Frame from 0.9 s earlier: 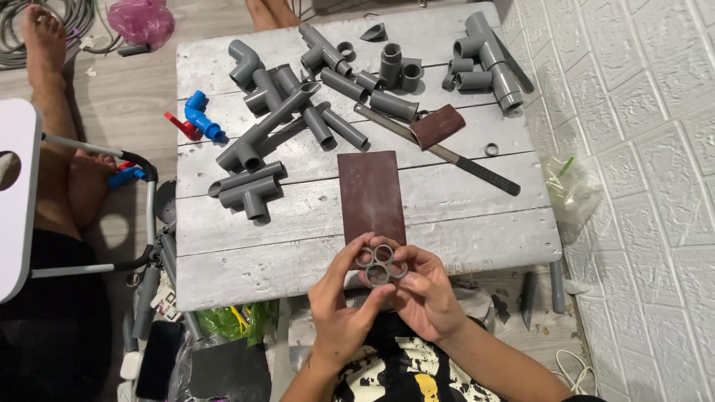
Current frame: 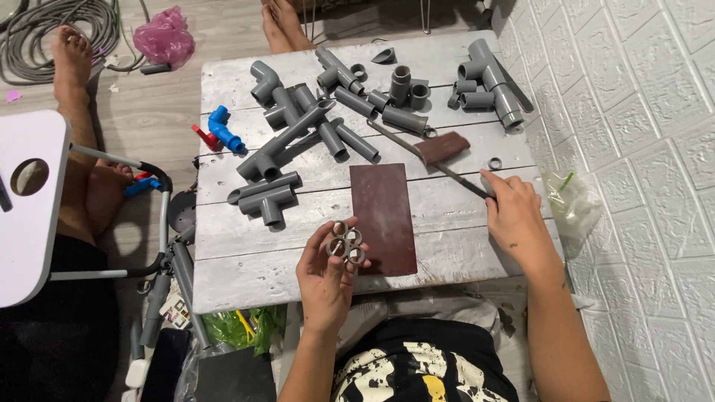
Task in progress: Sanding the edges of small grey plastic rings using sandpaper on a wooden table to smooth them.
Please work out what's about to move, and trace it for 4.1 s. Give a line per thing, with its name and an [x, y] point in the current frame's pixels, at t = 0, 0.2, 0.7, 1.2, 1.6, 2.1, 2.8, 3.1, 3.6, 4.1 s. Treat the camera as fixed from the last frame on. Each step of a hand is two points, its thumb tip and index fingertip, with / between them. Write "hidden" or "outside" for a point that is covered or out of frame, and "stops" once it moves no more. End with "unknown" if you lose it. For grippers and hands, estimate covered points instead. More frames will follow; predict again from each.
cluster of grey plastic rings: [345, 243] [348, 242] [351, 248] [365, 229] [366, 230] [352, 233] [287, 217] [297, 219] [347, 228] [334, 221]
long metal file with black handle: [445, 170] [440, 176] [423, 188] [370, 191] [352, 198] [338, 207] [352, 289] [353, 287] [335, 214] [348, 239]
small folded piece of brown sandpaper: [442, 147] [440, 157] [419, 176] [397, 189] stops
left hand: [335, 259]/[333, 222] [332, 253]/[339, 212] [316, 253]/[343, 221] [337, 220]/[368, 199] [341, 220]/[373, 203] [327, 223]/[363, 206] [261, 212]/[297, 189] [271, 213]/[311, 190] [319, 218]/[360, 200] [304, 213]/[350, 196]
right hand: [492, 202]/[483, 173] [489, 212]/[472, 195] [459, 240]/[442, 230] [399, 275]/[395, 261] [387, 281]/[385, 269] [379, 290]/[377, 276] [391, 337]/[386, 330] [395, 333]/[389, 328] [385, 286]/[382, 280] [393, 310]/[385, 299]

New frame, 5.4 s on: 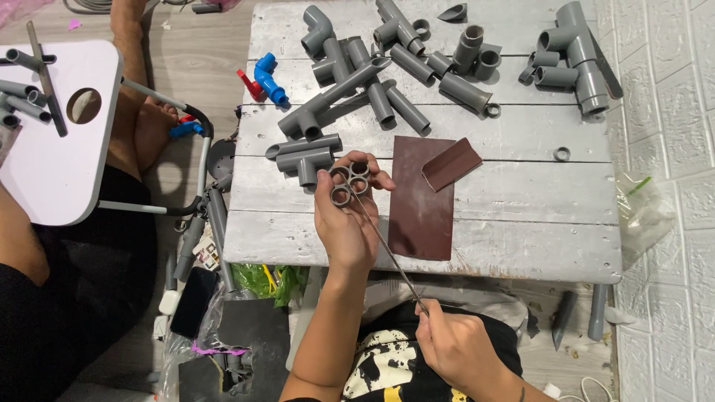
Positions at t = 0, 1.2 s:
cluster of grey plastic rings: [349, 182] [431, 232]
long metal file with black handle: [402, 274] [418, 210]
left hand: [320, 172]/[365, 156] [402, 225]/[449, 222]
right hand: [425, 319]/[421, 307] [464, 284]/[462, 272]

